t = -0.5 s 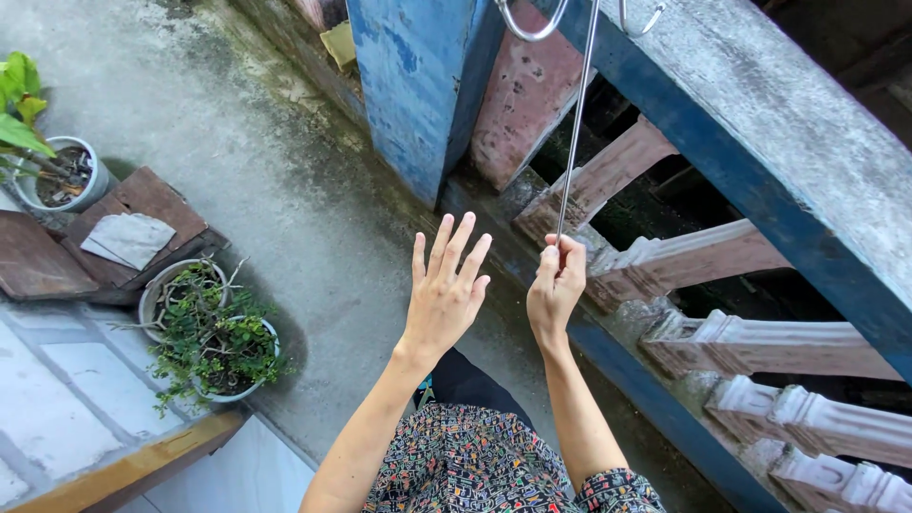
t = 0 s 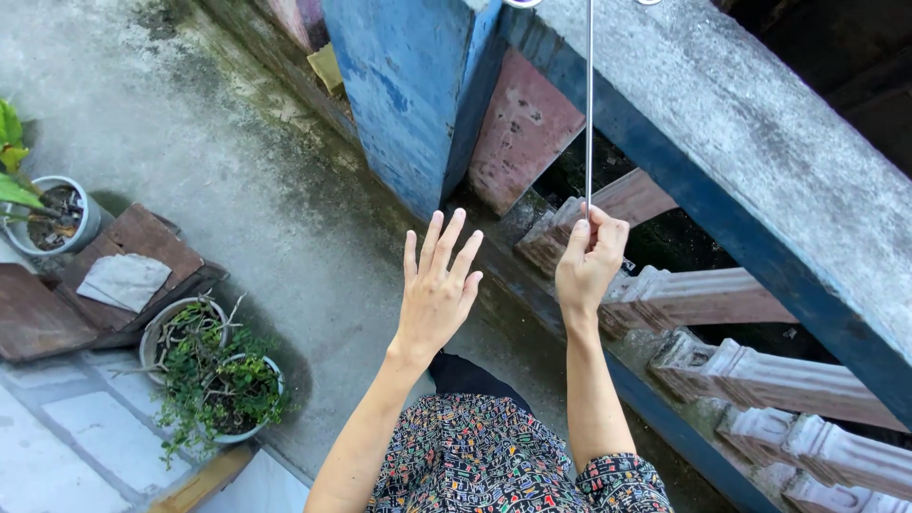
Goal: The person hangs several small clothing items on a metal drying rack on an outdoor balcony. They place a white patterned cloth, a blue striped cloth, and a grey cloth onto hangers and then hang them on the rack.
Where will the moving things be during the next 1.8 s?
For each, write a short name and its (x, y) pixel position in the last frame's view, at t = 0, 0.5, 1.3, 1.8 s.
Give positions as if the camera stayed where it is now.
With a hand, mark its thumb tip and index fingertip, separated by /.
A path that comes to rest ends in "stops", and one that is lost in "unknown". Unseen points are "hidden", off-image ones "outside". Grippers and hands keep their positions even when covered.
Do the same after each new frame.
metal rod with forked double hook: (590, 88) (622, 20) (635, 15) (635, 51)
left hand: (477, 271)/(481, 231) (503, 180)/(509, 142) (534, 73)/(547, 35) (523, 41)/(540, 1)
right hand: (582, 221)/(582, 205) (627, 143)/(633, 117) (666, 92)/(665, 72) (644, 101)/(655, 81)

